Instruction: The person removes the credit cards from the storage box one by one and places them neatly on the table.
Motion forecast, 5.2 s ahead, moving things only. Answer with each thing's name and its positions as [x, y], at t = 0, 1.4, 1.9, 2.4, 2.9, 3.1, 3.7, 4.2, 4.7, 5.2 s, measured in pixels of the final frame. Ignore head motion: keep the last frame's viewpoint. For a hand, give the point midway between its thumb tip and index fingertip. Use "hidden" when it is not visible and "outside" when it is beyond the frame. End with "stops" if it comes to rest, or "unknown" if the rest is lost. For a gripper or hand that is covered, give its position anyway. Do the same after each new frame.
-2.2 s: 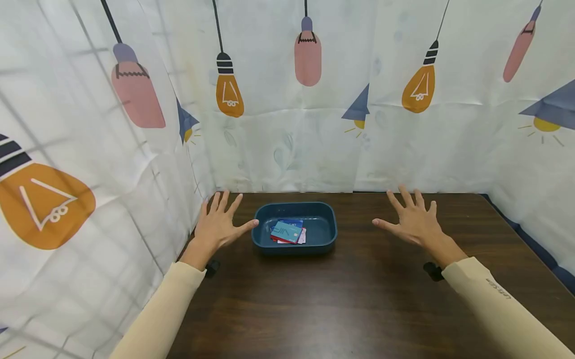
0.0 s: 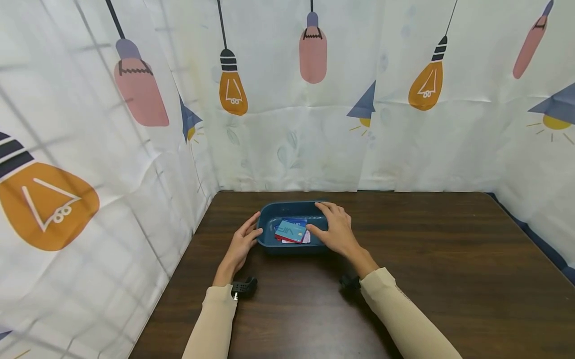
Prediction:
right hand: [302, 216] [283, 221] [283, 229] [285, 235] [287, 233] stops

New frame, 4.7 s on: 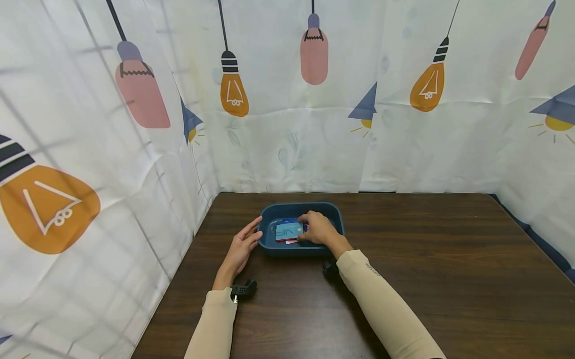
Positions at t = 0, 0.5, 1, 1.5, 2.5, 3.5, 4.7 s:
light blue card: [289, 231] [290, 230] [290, 231] [290, 228] [291, 220] [296, 210] [344, 205]
right hand: [289, 232] [289, 232] [289, 235] [288, 232] [290, 217] [296, 208] [346, 205]

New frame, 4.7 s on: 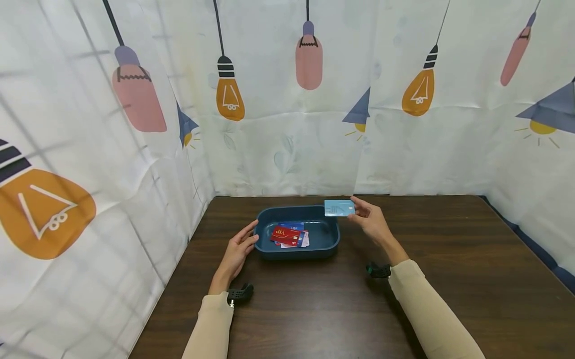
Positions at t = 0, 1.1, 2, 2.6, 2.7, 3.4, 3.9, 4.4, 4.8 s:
light blue card: [340, 207] [358, 214] [357, 216] [355, 213] [355, 212] [353, 211] stops
right hand: [342, 207] [361, 212] [360, 215] [357, 212] [357, 212] [356, 210] stops

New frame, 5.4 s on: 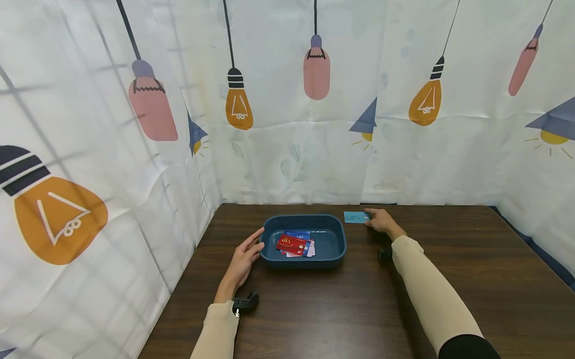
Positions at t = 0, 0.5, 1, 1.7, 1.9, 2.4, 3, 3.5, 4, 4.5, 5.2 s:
right hand: [358, 217] [359, 216] [358, 217] [365, 212] [359, 208] [313, 211] [293, 226] [289, 233] [287, 241] [288, 247] [290, 248]

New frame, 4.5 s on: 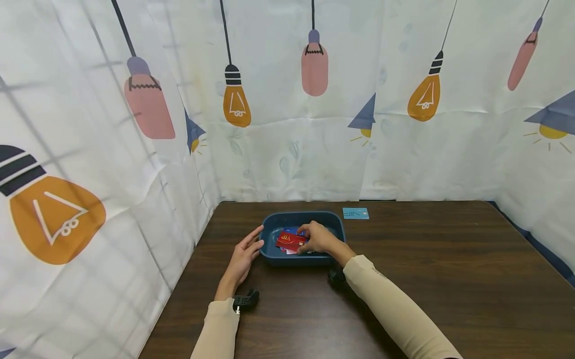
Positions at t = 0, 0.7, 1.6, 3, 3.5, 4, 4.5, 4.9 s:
red VIP card: [291, 241] [291, 242] [291, 240] [293, 228] [293, 226] [292, 224] stops
right hand: [288, 244] [289, 246] [292, 244] [292, 225] [293, 222] [294, 220] stops

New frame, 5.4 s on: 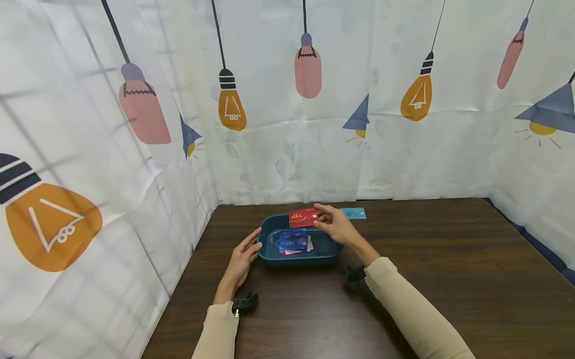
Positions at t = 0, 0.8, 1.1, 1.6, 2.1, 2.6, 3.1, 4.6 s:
red VIP card: [304, 218] [335, 216] [344, 216] [358, 218] [368, 221] [379, 223] [385, 227] hidden
right hand: [306, 215] [339, 214] [349, 215] [363, 216] [373, 219] [383, 221] [388, 225] unknown

